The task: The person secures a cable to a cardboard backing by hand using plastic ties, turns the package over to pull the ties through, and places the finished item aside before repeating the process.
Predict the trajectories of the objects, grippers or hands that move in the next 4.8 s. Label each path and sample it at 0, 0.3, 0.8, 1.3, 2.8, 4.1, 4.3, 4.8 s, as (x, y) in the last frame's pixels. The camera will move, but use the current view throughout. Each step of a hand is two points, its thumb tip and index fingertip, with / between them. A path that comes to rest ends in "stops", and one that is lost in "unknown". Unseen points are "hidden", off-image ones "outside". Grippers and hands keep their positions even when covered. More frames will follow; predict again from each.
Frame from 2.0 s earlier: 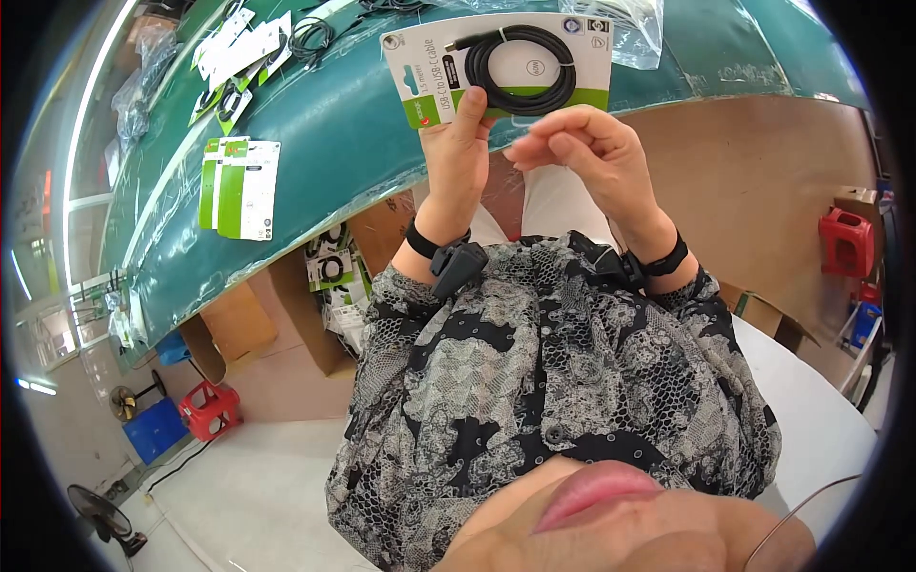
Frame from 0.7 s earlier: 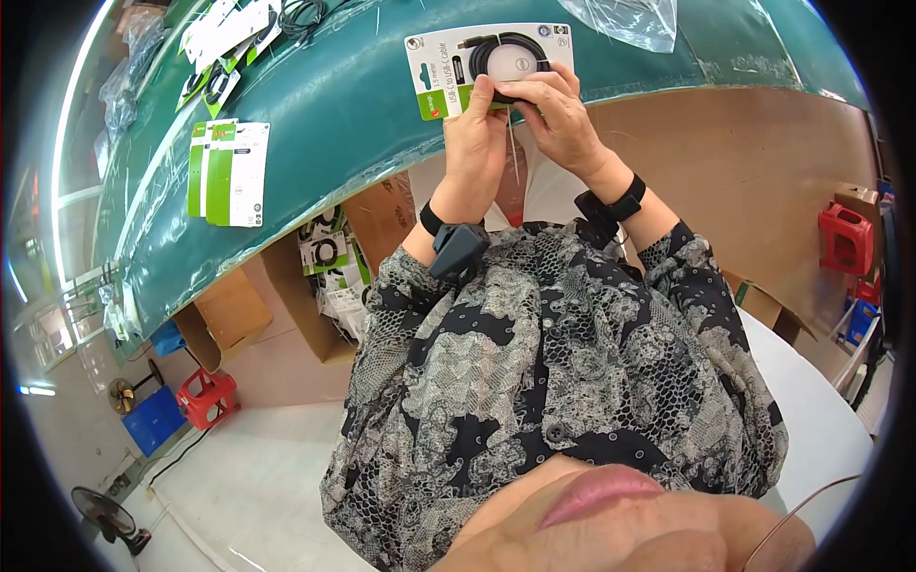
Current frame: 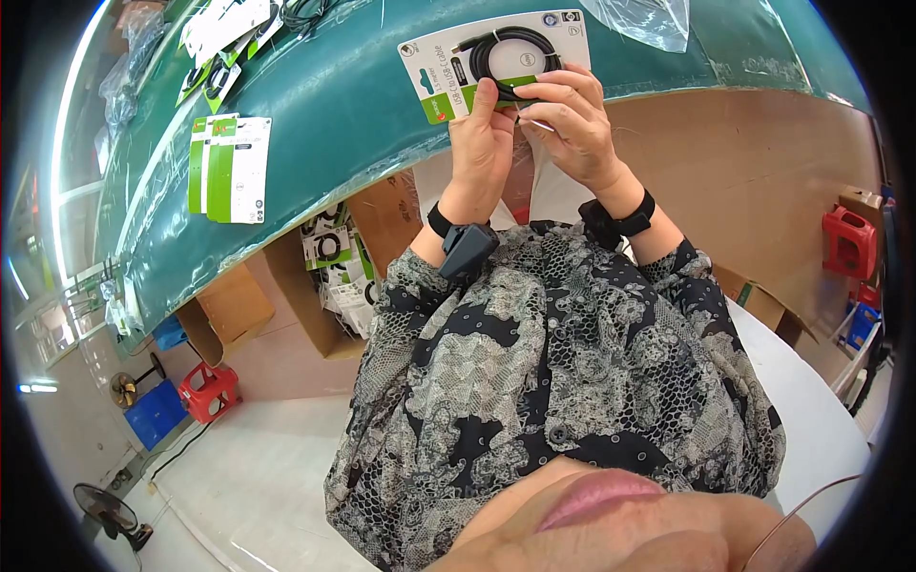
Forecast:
green and white card with coiled black cable: (497, 64) (497, 64) (482, 57) (479, 57) (486, 67) (486, 72) (489, 75) (556, 146)
white plastic zip tie: (524, 122) (523, 104) (524, 76) (517, 81) (513, 91) (512, 92) hidden hidden
left hand: (484, 82)/(475, 62) (487, 81)/(476, 62) (484, 73)/(462, 51) (489, 76)/(460, 53) (496, 86)/(470, 66) (494, 92)/(472, 72) (496, 98)/(473, 81) (542, 148)/(518, 127)
right hand: (528, 119)/(530, 113) (530, 109)/(534, 101) (542, 86)/(538, 77) (546, 93)/(539, 85) (539, 96)/(537, 95) (535, 95)/(537, 95) (538, 98)/(534, 86) (531, 137)/(546, 112)

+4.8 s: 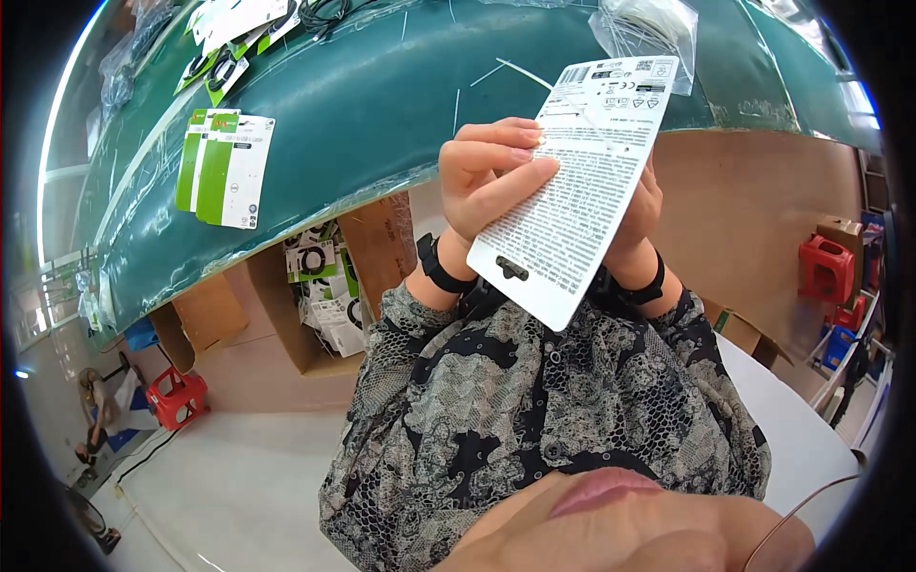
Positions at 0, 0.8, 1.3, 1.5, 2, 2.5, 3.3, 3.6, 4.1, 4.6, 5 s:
green and white card with coiled black cable: (582, 179) (588, 192) (548, 151) (501, 92) (502, 86) (590, 188) (553, 129) (559, 129) (550, 127) (563, 157) (520, 89)
white plastic zip tie: hidden hidden hidden (529, 146) (542, 119) (544, 147) (546, 185) (551, 186) (559, 175) (559, 188) (531, 121)
left hand: (568, 179)/(554, 158) (572, 195)/(558, 173) (548, 175)/(521, 138) (497, 140)/(476, 105) (502, 124)/(481, 89) (571, 188)/(560, 173) (511, 154)/(515, 110) unknown
right hand: (557, 168)/(576, 146) (566, 189)/(585, 168) (561, 164)/(571, 135) (547, 154)/(546, 131) (556, 134)/(558, 117) (556, 180)/(583, 141) (614, 154)/(589, 95) (611, 147)/(584, 94) (586, 135)/(564, 91) (572, 133)/(547, 99) (580, 140)/(581, 106)

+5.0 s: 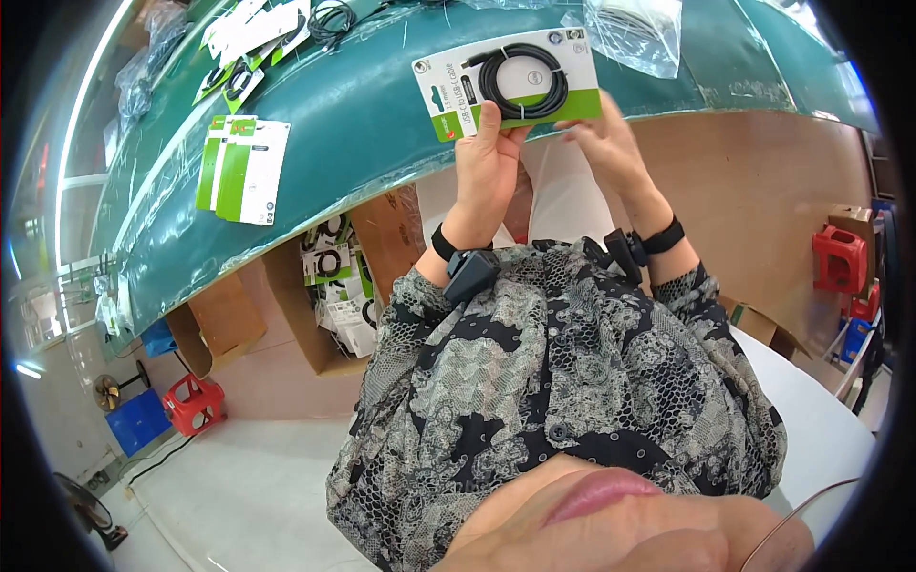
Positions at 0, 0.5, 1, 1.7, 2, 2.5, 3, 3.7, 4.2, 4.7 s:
green and white card with coiled black cable: (508, 83) (536, 116) (537, 104) (532, 106) (545, 108) (568, 107) (567, 90) (588, 125) (580, 124) (576, 128)
white plastic zip tie: (521, 112) (544, 146) (544, 137) hidden hidden hidden hidden hidden hidden hidden
left hand: (485, 104)/(492, 86) (483, 104)/(516, 95) (509, 112)/(522, 97) (529, 125)/(518, 102) (538, 126)/(530, 100) (553, 127)/(548, 95) (545, 107)/(544, 74) (571, 135)/(574, 108) (566, 150)/(553, 107) (547, 134)/(551, 108)
right hand: (569, 126)/(568, 95) (585, 160)/(569, 136) (573, 154)/(563, 137) (594, 146)/(587, 141) (620, 81)/(618, 56) (571, 123)/(561, 118) (625, 51)/(616, 24) (627, 123)/(600, 106) (593, 139)/(570, 107) (585, 135)/(562, 99)

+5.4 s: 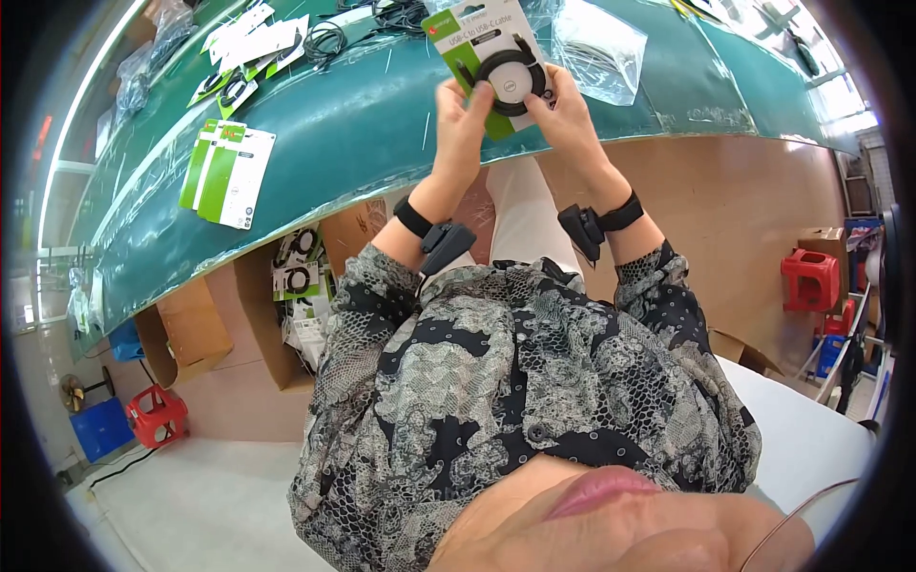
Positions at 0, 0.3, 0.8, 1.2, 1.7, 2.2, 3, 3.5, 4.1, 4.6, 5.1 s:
green and white card with coiled black cable: (495, 64) (498, 73) (472, 73) (493, 76) (490, 65) (498, 81) (495, 78) (496, 79) (498, 80) (522, 79) (507, 67)
white plastic zip tie: hidden hidden hidden hidden (609, 136) (548, 118) (530, 120) (531, 122) (532, 124) hidden hidden
left hand: (488, 86)/(478, 68) (509, 102)/(504, 83) (489, 101)/(485, 84) (497, 101)/(493, 87) (501, 96)/(503, 76) (484, 98)/(502, 102) (490, 109)/(502, 104) unknown
right hand: (524, 92)/(533, 67) (530, 105)/(537, 75) (562, 72)/(563, 60) (582, 69)/(589, 69) (610, 117)/(603, 111) (571, 126)/(573, 125) (556, 124)/(561, 124) unknown

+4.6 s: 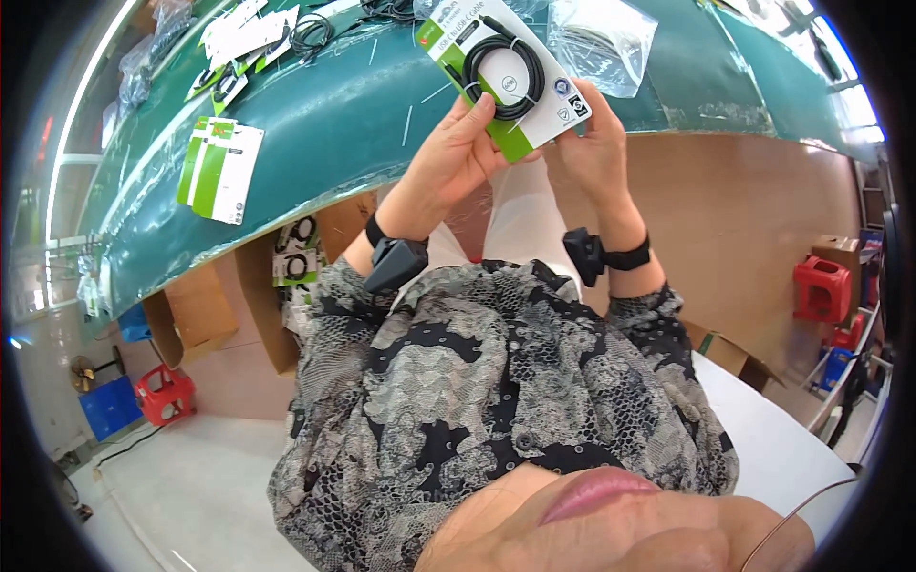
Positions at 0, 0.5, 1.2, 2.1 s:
green and white card with coiled black cable: (501, 71) (483, 59) (477, 62) (559, 188)
left hand: (479, 91)/(504, 80) (492, 91)/(488, 70) (495, 117)/(470, 90) (504, 165)/(476, 140)
right hand: (543, 116)/(542, 91) (577, 114)/(566, 96) (533, 137)/(533, 112) (616, 164)/(582, 143)

